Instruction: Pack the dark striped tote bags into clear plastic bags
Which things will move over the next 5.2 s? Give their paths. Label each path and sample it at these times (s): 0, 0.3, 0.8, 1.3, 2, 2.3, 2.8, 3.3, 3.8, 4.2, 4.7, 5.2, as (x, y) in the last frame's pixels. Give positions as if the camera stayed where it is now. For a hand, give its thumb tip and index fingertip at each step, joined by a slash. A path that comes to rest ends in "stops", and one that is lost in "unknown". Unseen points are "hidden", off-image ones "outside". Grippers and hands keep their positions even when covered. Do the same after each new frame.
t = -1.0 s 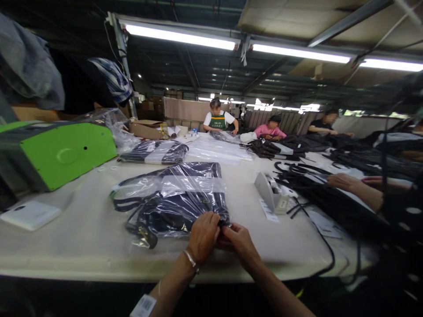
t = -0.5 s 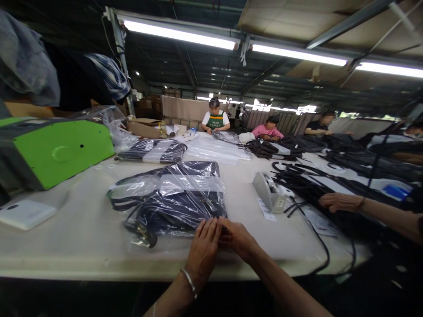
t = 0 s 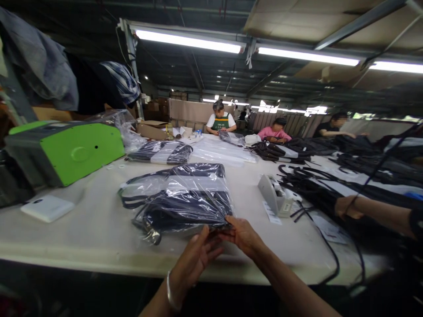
left hand: (209, 228)/(218, 229) (214, 219)/(219, 220) (218, 221)/(217, 220) (218, 218)/(219, 218) (223, 216)/(223, 216) (223, 213)/(225, 214) (221, 212)/(225, 213) (225, 214)/(227, 216) (224, 213)/(227, 216) (226, 214)/(225, 216) (224, 216)/(221, 215) (224, 217)/(221, 215)
right hand: (225, 215)/(221, 220) (224, 217)/(223, 224) (227, 211)/(231, 221) (223, 216)/(230, 218) (232, 211)/(234, 223) (228, 211)/(230, 217) (229, 224)/(232, 214) (228, 221)/(233, 216) (228, 210)/(232, 215) (231, 213)/(230, 211) (289, 190)/(290, 194) (289, 190)/(293, 193)

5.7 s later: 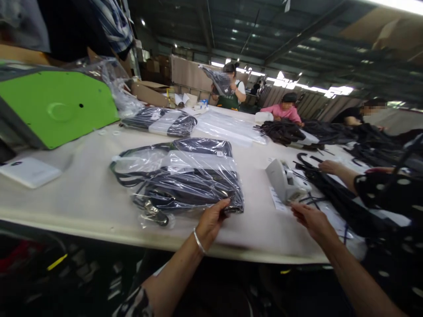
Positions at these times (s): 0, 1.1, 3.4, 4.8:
dark striped tote bags in clear plastic bag: (184, 177) (171, 177) (152, 197) (197, 173)
right hand: (289, 203)/(293, 206) (232, 209)/(240, 214) (218, 220)/(219, 216) (231, 210)/(225, 197)

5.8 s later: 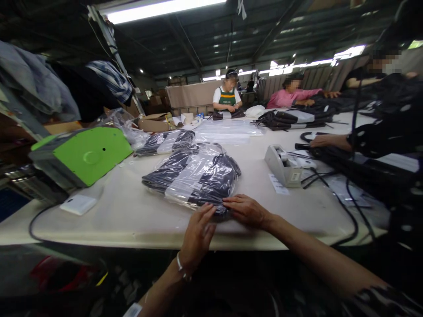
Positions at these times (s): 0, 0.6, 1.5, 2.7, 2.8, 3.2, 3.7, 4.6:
dark striped tote bags in clear plastic bag: (194, 178) (192, 175) (190, 173) (184, 179) (183, 180) (183, 180) (184, 179) (186, 177)
left hand: (213, 221)/(217, 210) (215, 220)/(218, 211) (216, 209)/(215, 198) (200, 210)/(213, 211) (201, 208)/(211, 208) (202, 205)/(208, 205) (202, 201)/(210, 198) (209, 207)/(211, 205)
right hand: (231, 210)/(222, 205) (230, 204)/(233, 205) (220, 198)/(219, 198) (207, 202)/(208, 211) (206, 203)/(208, 214) (213, 210)/(216, 212) (211, 221)/(212, 208) (216, 209)/(215, 198)

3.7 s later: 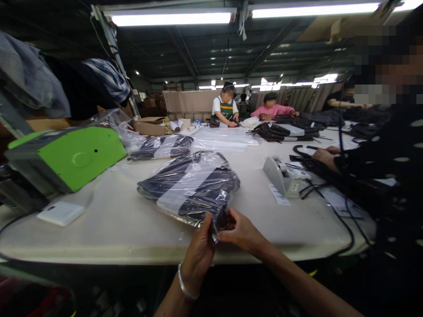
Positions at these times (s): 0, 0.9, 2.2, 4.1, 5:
left hand: (211, 212)/(218, 209) (217, 218)/(218, 216) (220, 217)/(220, 216) (213, 213)/(209, 212) (212, 214)/(214, 215)
right hand: (219, 234)/(219, 219) (223, 221)/(221, 209) (219, 208)/(221, 216) (294, 193)/(300, 201) (216, 215)/(226, 224)

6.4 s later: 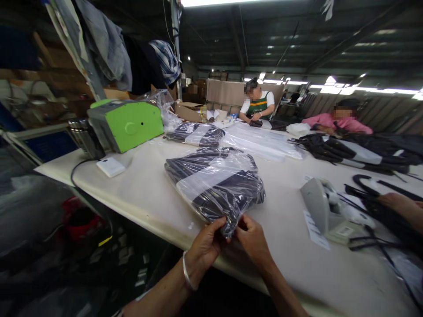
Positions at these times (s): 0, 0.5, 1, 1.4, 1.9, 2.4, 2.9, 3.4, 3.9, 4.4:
dark striped tote bags in clear plastic bag: (217, 184) (219, 185) (219, 199) (224, 191) (225, 189) (221, 191) (217, 184) (218, 182) (219, 196) (219, 204)
left hand: (227, 218)/(227, 219) (244, 223)/(247, 225) (210, 174)/(212, 167) (194, 181)/(194, 170) (194, 182)/(195, 170) (202, 216)/(221, 205) (207, 198)/(221, 193) (205, 193)/(220, 191) (211, 218)/(221, 211) (211, 235)/(223, 224)
right hand: (229, 220)/(230, 222) (245, 224)/(246, 220) (265, 202)/(282, 189) (252, 211)/(259, 195) (254, 213)/(257, 198) unknown

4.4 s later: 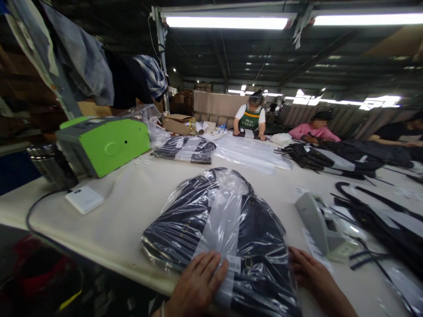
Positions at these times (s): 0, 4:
dark striped tote bags in clear plastic bag: (219, 234) (190, 140)
left hand: (215, 282)/(228, 264) (238, 211)/(235, 197)

